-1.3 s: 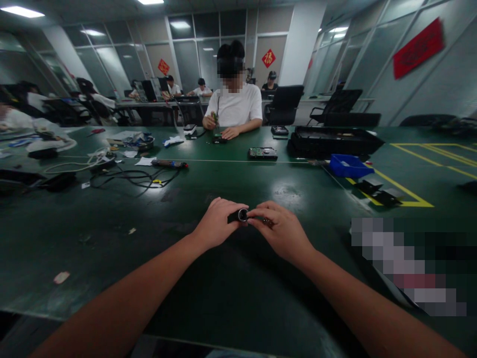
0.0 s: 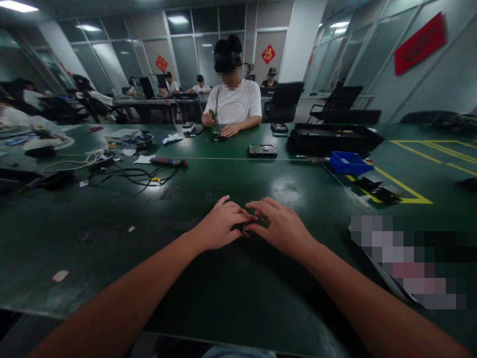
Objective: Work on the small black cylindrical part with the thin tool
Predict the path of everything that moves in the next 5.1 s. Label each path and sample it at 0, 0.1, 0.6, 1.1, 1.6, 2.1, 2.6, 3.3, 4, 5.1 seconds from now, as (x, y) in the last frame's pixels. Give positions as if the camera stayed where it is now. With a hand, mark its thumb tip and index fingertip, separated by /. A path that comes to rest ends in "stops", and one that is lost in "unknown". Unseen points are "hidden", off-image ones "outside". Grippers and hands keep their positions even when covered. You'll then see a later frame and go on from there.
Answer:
black cylinder with silver rim: (241, 228) (241, 230) (241, 219) (230, 205) (232, 206) stops
thin screwdriver with red and brown handle: (259, 218) (259, 218) (264, 211) (260, 209) (259, 204) (259, 209) (262, 204) (264, 203) (260, 212) (267, 200)
small dark round insert: hidden hidden (244, 219) (234, 204) (235, 205) (236, 206) stops
left hand: (245, 232)/(255, 223) (245, 234)/(255, 225) (244, 224)/(253, 214) (237, 210)/(239, 197) (239, 212)/(241, 198) (240, 213)/(242, 200) stops
right hand: (250, 226)/(246, 208) (250, 228)/(245, 209) (260, 217)/(250, 208) (267, 206)/(262, 199) (263, 205)/(260, 198) (258, 212)/(259, 211) (269, 199)/(264, 197) (275, 196)/(269, 197) (257, 209)/(275, 226) (281, 189)/(275, 193)

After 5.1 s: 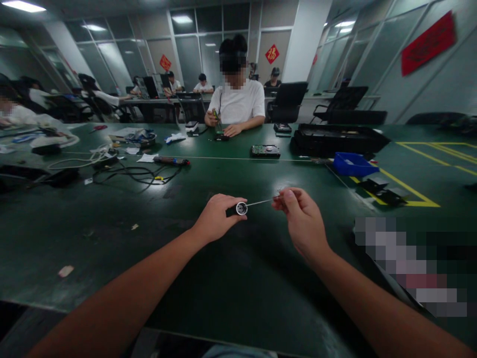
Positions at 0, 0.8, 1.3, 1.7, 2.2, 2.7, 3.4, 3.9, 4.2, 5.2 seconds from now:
thin screwdriver with red and brown handle: (271, 200) (262, 215) (257, 213) (261, 212) (265, 210) (268, 205) (263, 210) (264, 212) (262, 211) (270, 202)
right hand: (285, 189)/(279, 193) (255, 219)/(272, 226) (259, 223)/(254, 214) (268, 212)/(261, 214) (271, 204)/(264, 205) (279, 191)/(273, 199) (264, 207)/(269, 214) (264, 212)/(264, 214) (268, 210)/(261, 212) (285, 191)/(277, 196)

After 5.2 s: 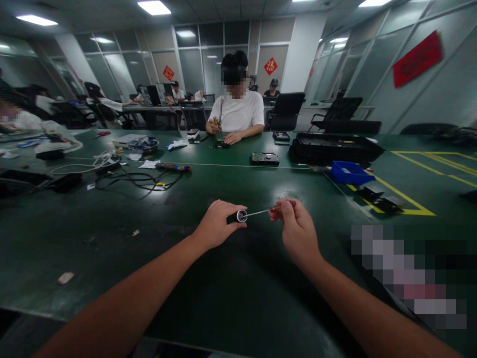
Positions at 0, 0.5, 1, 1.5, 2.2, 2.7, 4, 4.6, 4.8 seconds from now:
thin screwdriver with red and brown handle: (269, 210) (264, 214) (260, 219) (265, 211) (266, 211) (264, 216) (266, 212) (260, 218) (265, 208)
right hand: (284, 200)/(276, 204) (268, 211)/(268, 212) (264, 222)/(260, 219) (279, 201)/(271, 205) (275, 204)/(268, 206) (266, 215)/(264, 215) (273, 204)/(269, 206) (267, 216)/(260, 216) (277, 203)/(270, 204)

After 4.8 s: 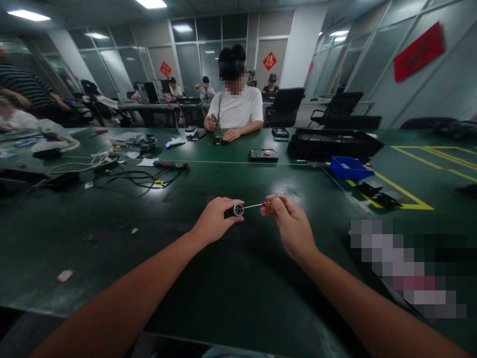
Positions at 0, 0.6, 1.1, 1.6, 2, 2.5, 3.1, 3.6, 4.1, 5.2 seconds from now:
thin screwdriver with red and brown handle: (263, 204) (261, 208) (261, 211) (262, 210) (265, 212) (266, 211) (269, 212) (262, 242) (262, 227) (269, 209)
small dark round insert: (238, 210) (239, 211) (239, 213) (239, 211) (240, 213) (241, 218) (246, 231) hidden hidden (245, 218)
left hand: (242, 218)/(245, 204) (242, 219)/(245, 205) (241, 219)/(245, 206) (243, 218)/(245, 204) (241, 220)/(246, 207) (242, 224)/(246, 209) (243, 225)/(248, 211) (242, 218)/(244, 204) (244, 221)/(248, 208) (248, 226)/(251, 211)
right hand: (275, 198)/(268, 199) (266, 204)/(263, 203) (263, 209)/(261, 206) (265, 209)/(262, 206) (270, 207)/(266, 207) (269, 208)/(266, 206) (271, 205)/(269, 207) (254, 252)/(260, 247) (253, 228)/(244, 224) (265, 213)/(258, 208)

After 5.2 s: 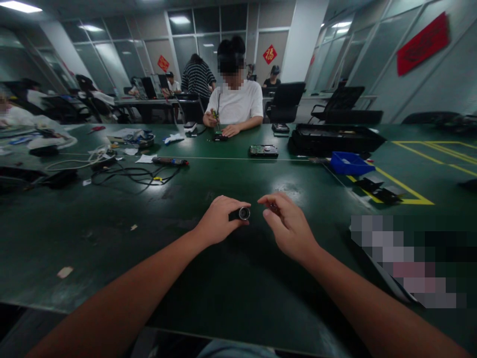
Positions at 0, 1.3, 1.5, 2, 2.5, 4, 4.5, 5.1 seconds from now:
thin screwdriver with red and brown handle: (269, 205) (262, 209) (259, 210) (268, 204) (265, 203) (265, 202) (266, 202) (263, 206)
left hand: (248, 222)/(251, 207) (244, 216)/(245, 201) (244, 216)/(245, 202) (247, 222)/(251, 206) (245, 218)/(246, 202) stops
right hand: (265, 208)/(258, 203) (262, 207)/(264, 210) (265, 212)/(258, 212) (283, 189)/(276, 195) (273, 198)/(269, 196) (277, 193)/(270, 195) (276, 193)/(271, 195) (266, 204)/(262, 202)

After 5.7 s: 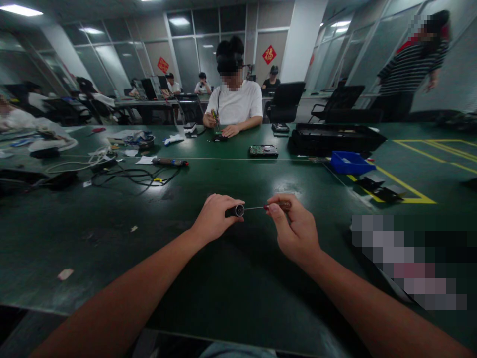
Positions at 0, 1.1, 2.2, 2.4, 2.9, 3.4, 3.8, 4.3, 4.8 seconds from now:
black cylinder with silver rim: (236, 211) (234, 208) (238, 212) (239, 216) (240, 221) (241, 223) (242, 219) (233, 204) (233, 205)
thin screwdriver with red and brown handle: (268, 207) (271, 213) (266, 218) (265, 219) (261, 213) (261, 212) (269, 209) (261, 214) (260, 204)
small dark round insert: (240, 211) (249, 221) (249, 213) hidden hidden hidden (246, 218) (236, 203) (236, 204)
left hand: (242, 219)/(245, 204) (242, 214)/(243, 199) (246, 219)/(249, 206) (250, 224)/(253, 212) (249, 228)/(255, 214) (250, 231)/(259, 218) (248, 226)/(255, 212) (239, 210)/(241, 197) (239, 212)/(241, 197)
right hand: (272, 205)/(268, 202) (267, 212)/(261, 212) (252, 215)/(246, 212) (251, 215)/(244, 208) (250, 218)/(249, 204) (249, 220)/(248, 205) (260, 211)/(255, 200) (265, 205)/(259, 201) (265, 204)/(263, 196)

